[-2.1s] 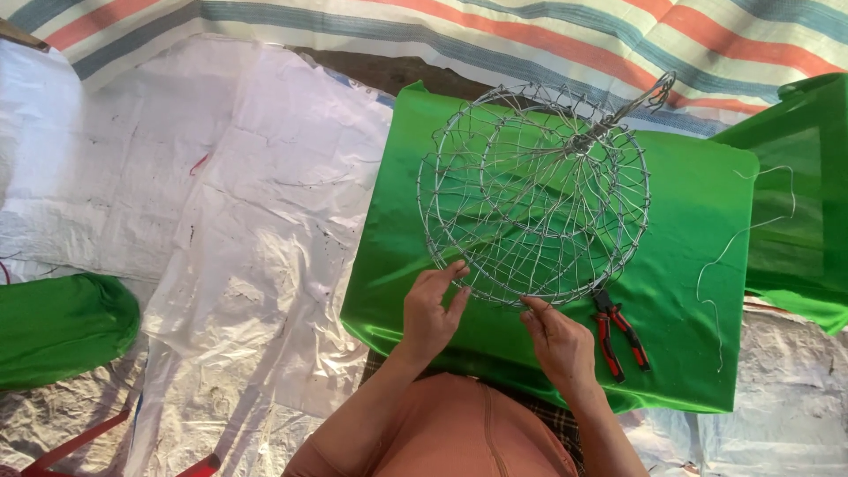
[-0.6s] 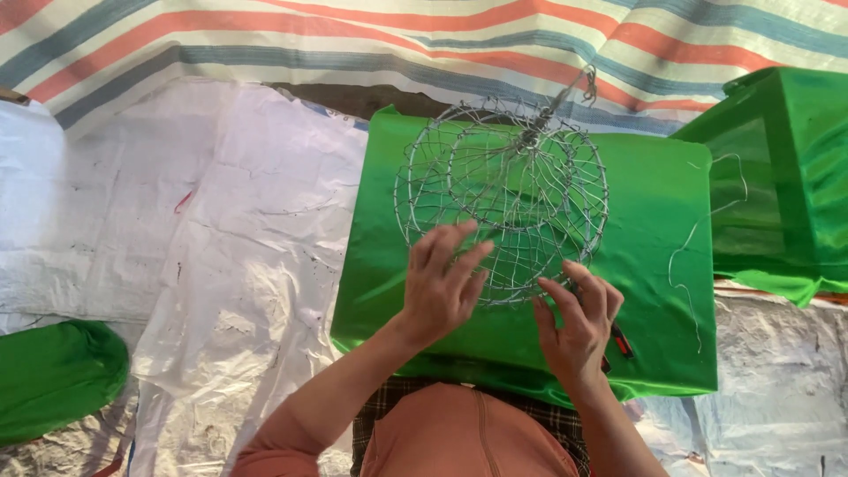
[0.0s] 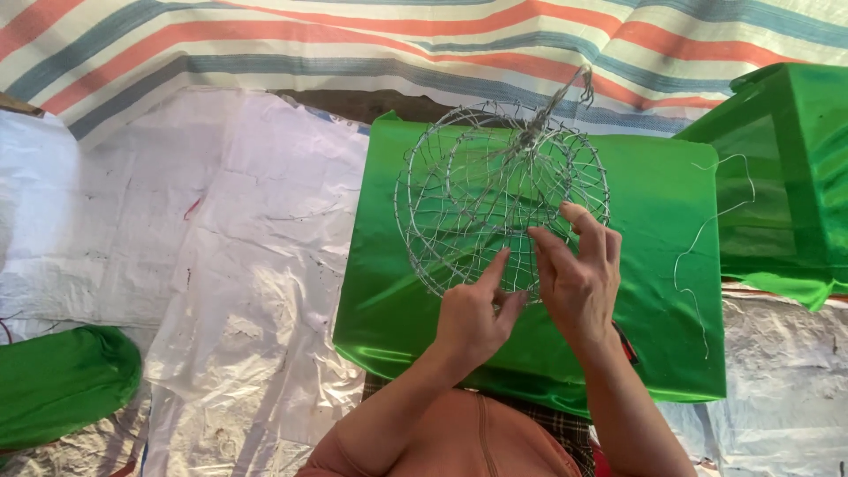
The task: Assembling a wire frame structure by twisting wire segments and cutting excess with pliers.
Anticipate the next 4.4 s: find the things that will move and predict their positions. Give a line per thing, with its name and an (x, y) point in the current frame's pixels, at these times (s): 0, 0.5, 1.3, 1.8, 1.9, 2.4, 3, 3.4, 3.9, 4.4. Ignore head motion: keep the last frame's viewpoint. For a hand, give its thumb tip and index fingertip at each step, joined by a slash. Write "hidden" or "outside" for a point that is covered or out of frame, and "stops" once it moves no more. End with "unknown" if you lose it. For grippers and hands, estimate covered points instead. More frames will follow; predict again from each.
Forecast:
round wire basket frame with hook: (504, 203) (505, 202) (505, 206) (514, 203) (505, 215) (500, 215) stops
left hand: (521, 294)/(506, 248) (538, 318)/(505, 243) (568, 148)/(570, 136) (594, 119)/(578, 115) (578, 127)/(567, 117) (501, 248)/(490, 231) (510, 266)/(494, 244) stops
right hand: (539, 239)/(533, 234) (529, 227)/(532, 223) (624, 270)/(639, 247) (656, 299)/(689, 277) (638, 299)/(671, 277) (530, 319)/(533, 290) (522, 319)/(528, 287) (513, 317)/(516, 288) (536, 306)/(533, 291) (519, 275)/(522, 285)

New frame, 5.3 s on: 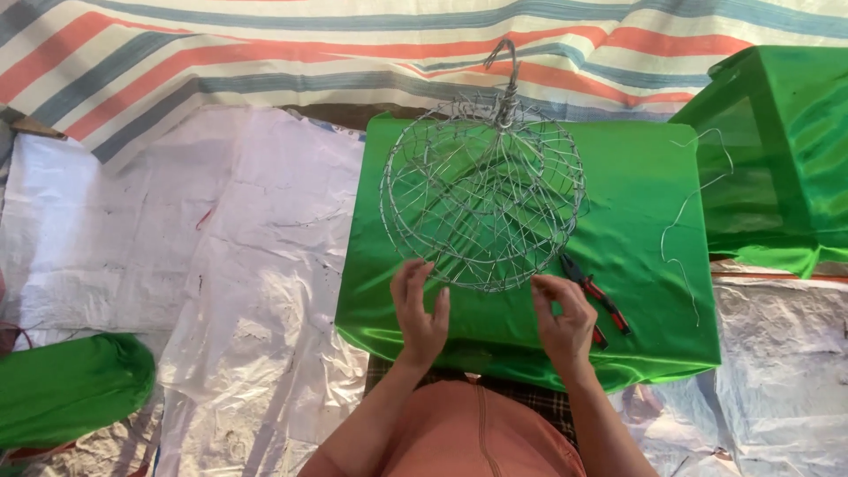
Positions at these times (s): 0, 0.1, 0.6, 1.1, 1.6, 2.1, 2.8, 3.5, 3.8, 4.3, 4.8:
left hand: (445, 286)/(436, 262) (444, 291)/(433, 266) (479, 269)/(480, 248) (470, 265)/(476, 250) (435, 289)/(435, 272) (452, 305)/(452, 278) (449, 303)/(452, 289) (434, 295)/(432, 274) (450, 297)/(427, 264) (515, 271)/(502, 272) (511, 270)/(507, 271)
right hand: (533, 286)/(532, 279) (522, 290)/(520, 281) (495, 301)/(512, 256) (492, 309)/(498, 262) (550, 294)/(552, 274) (531, 294)/(534, 279) (518, 299)/(523, 273) (554, 251)/(554, 239) (528, 250)/(548, 226) (529, 252)/(538, 252) (573, 255)/(577, 246)

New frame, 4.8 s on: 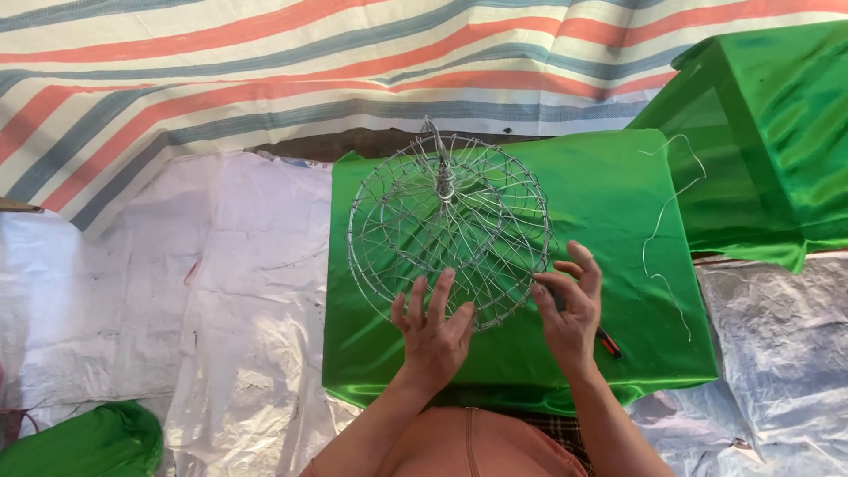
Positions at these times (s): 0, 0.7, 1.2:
left hand: (472, 310)/(467, 311) (376, 331)/(364, 311) (398, 303)/(374, 291)

